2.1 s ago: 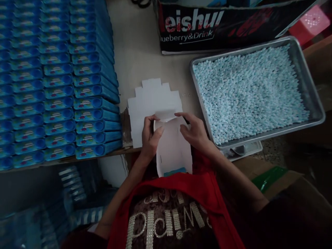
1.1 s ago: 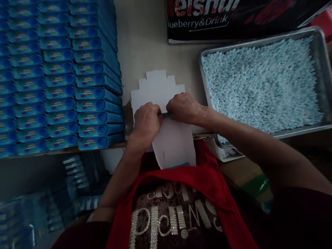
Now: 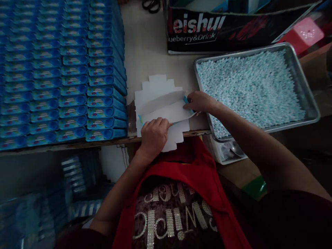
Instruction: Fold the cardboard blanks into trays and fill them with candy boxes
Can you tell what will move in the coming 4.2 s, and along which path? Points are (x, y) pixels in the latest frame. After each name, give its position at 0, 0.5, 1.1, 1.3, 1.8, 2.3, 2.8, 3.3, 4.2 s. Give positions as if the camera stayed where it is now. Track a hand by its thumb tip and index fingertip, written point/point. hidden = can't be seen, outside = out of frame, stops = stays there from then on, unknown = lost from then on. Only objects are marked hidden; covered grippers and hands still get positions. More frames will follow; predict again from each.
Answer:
white and teal cardboard tray blank: (163, 113) (164, 112) (165, 113) (172, 112) (172, 112) (166, 110) (166, 114) outside outside
white and teal cardboard tray blank: (157, 90) (157, 90) (157, 90) (157, 90) (157, 90) (157, 90) (157, 90) (165, 118) (177, 121)
left hand: (169, 121)/(165, 127) (165, 126)/(162, 126) (162, 127)/(162, 129) (155, 118)/(160, 124) (166, 124)/(165, 122) (165, 129)/(163, 127) (167, 131)/(156, 134) (161, 91)/(153, 77) (160, 94)/(158, 92)
right hand: (184, 108)/(189, 111) (177, 127)/(173, 126) (171, 126)/(174, 123) (187, 101)/(179, 108) (175, 123)/(169, 121) (177, 127)/(176, 128) (173, 130)/(176, 128) outside (195, 97)/(194, 87)

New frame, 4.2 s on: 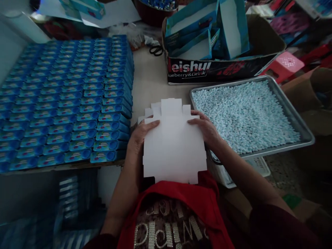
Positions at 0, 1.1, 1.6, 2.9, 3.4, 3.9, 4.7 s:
white and teal cardboard tray blank: (174, 144) (176, 144) (174, 153) (173, 157) (174, 154) (162, 137) (173, 155)
left hand: (160, 119)/(159, 117) (163, 108)/(165, 113) (159, 123)/(163, 127) (158, 131)/(160, 127) (154, 127)/(157, 127) (158, 163)/(154, 161) (157, 146)/(156, 128)
right hand: (190, 122)/(189, 113) (177, 119)/(172, 119) (176, 126)/(175, 118) (168, 129)/(169, 127) (159, 131)/(158, 132) (185, 133)/(193, 128) (181, 140)/(174, 127)

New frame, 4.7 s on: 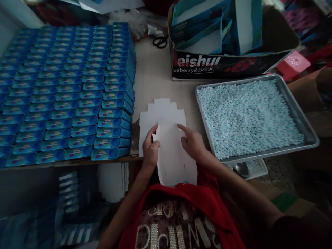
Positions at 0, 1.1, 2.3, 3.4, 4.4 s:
white and teal cardboard tray blank: (175, 154) (184, 153) (179, 158) (177, 134) (181, 136)
left hand: (160, 144)/(159, 126) (173, 136)/(178, 128) (169, 136)/(170, 131) (175, 142)/(170, 147) (166, 143)/(169, 145)
right hand: (184, 138)/(177, 125) (192, 143)/(186, 127) (183, 132)/(181, 131) (163, 128)/(159, 129) (179, 147)/(178, 143)

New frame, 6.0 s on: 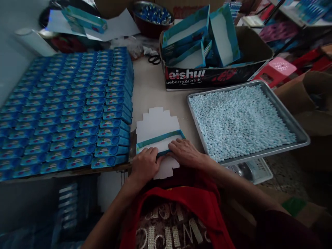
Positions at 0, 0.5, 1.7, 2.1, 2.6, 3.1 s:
white and teal cardboard tray blank: (160, 144) (220, 34) (224, 58) stops
white and teal cardboard tray blank: (157, 124) (162, 143) (169, 152) (169, 151) (165, 149) (173, 158)
left hand: (161, 156)/(157, 155) (160, 124)/(153, 109) (157, 133)/(155, 127) (155, 134)/(154, 127) (143, 135)/(149, 131) (163, 139)/(164, 131)
right hand: (168, 153)/(172, 152) (214, 44)/(221, 34) (180, 134)/(175, 127) (184, 134)/(174, 122) (179, 133)/(180, 125) (182, 140)/(175, 131)

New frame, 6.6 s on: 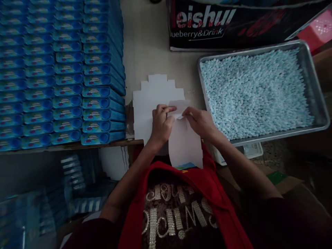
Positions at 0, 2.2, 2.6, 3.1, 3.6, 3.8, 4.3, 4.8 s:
white and teal cardboard tray blank: (184, 138) (179, 131) (170, 119) (172, 116) (177, 127) (179, 134) (168, 122) (167, 119)
left hand: (170, 118)/(175, 111) (157, 139)/(164, 140) (169, 118)/(167, 123) (171, 131)/(164, 126) (157, 126)/(163, 131) (158, 110)/(160, 119) (163, 121)/(162, 124) (166, 130)/(160, 129)
right hand: (188, 117)/(183, 116) (155, 113)/(162, 112) (180, 115)/(176, 113) (177, 129)/(179, 127) (181, 133)/(173, 130) (192, 113)/(181, 121) (177, 126)/(170, 119) (172, 131)/(175, 130)

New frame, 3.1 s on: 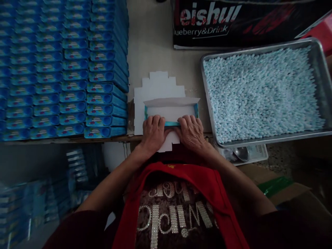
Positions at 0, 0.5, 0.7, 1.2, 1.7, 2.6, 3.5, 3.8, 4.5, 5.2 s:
white and teal cardboard tray blank: (171, 113) (174, 123) (176, 129) (166, 117) (166, 115) hidden outside stops
white and teal cardboard tray blank: (157, 89) (157, 89) (157, 89) (157, 89) (157, 89) (163, 115) (173, 127) (173, 133) (176, 132) (172, 133)
left hand: (170, 128)/(164, 124) (157, 123)/(163, 128) (158, 108)/(160, 117) (163, 118)/(162, 122) (166, 128)/(160, 127) (162, 96)/(155, 73) (159, 95)/(158, 93) (160, 111)/(160, 103) (165, 98)/(162, 90) (161, 103)/(163, 101)
right hand: (177, 127)/(179, 125) (180, 131)/(173, 128) (192, 111)/(180, 118) (177, 123)/(170, 117) (172, 128)/(175, 128) unknown

